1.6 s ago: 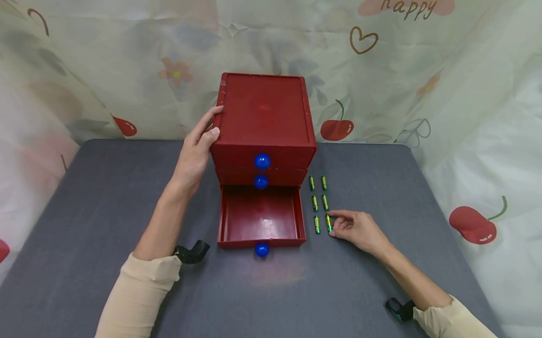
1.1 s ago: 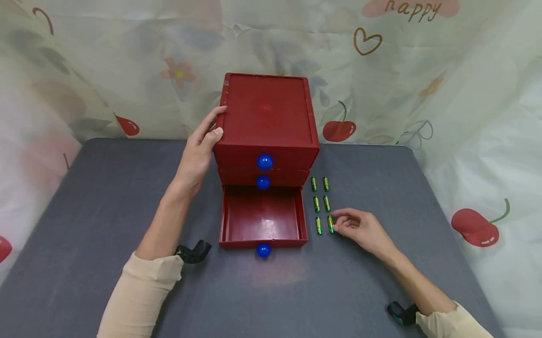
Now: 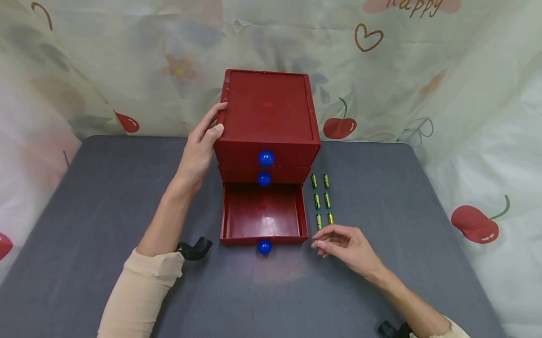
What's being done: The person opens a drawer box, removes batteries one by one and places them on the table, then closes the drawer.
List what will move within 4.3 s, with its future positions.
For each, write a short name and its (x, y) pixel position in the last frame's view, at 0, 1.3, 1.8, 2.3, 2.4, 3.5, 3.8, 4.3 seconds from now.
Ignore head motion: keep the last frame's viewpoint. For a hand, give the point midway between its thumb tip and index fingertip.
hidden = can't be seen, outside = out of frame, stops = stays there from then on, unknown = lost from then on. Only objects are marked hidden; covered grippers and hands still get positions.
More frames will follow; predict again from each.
red drawer with blue knob: (264, 214) (264, 214) (264, 214) (265, 214) (264, 214) (264, 209) (264, 206) (263, 201)
right hand: (316, 239) (280, 252) (270, 251) (264, 250) (263, 249) (261, 243) (262, 236) (262, 225)

